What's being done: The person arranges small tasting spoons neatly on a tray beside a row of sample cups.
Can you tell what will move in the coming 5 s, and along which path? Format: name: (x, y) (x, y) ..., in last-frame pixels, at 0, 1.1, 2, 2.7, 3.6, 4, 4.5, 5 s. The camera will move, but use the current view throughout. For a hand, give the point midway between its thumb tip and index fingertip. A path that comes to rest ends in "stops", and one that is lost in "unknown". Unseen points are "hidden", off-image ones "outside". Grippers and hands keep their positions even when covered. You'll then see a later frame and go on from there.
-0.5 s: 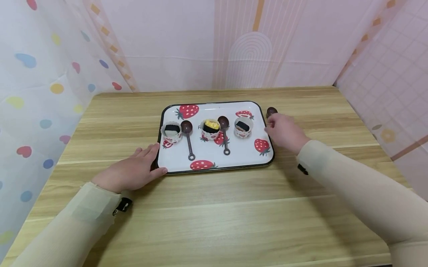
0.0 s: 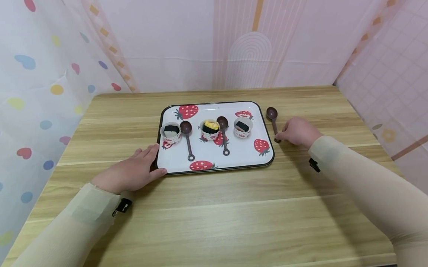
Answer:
brown plastic spoon: (274, 122) (275, 121) (276, 120) (274, 113) (261, 110) (261, 110) (261, 112) (263, 117)
right hand: (268, 141) (269, 142) (269, 143) (269, 138) (257, 136) (256, 136) (255, 138) (256, 140)

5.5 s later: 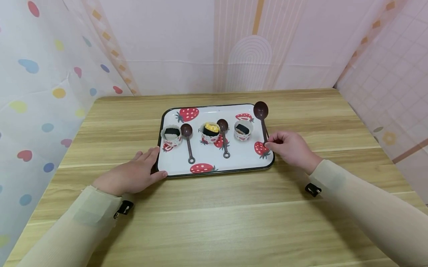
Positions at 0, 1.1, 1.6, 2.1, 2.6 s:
brown plastic spoon: (263, 122) (258, 130) (259, 131) (257, 134) (258, 134)
right hand: (256, 145) (256, 154) stops

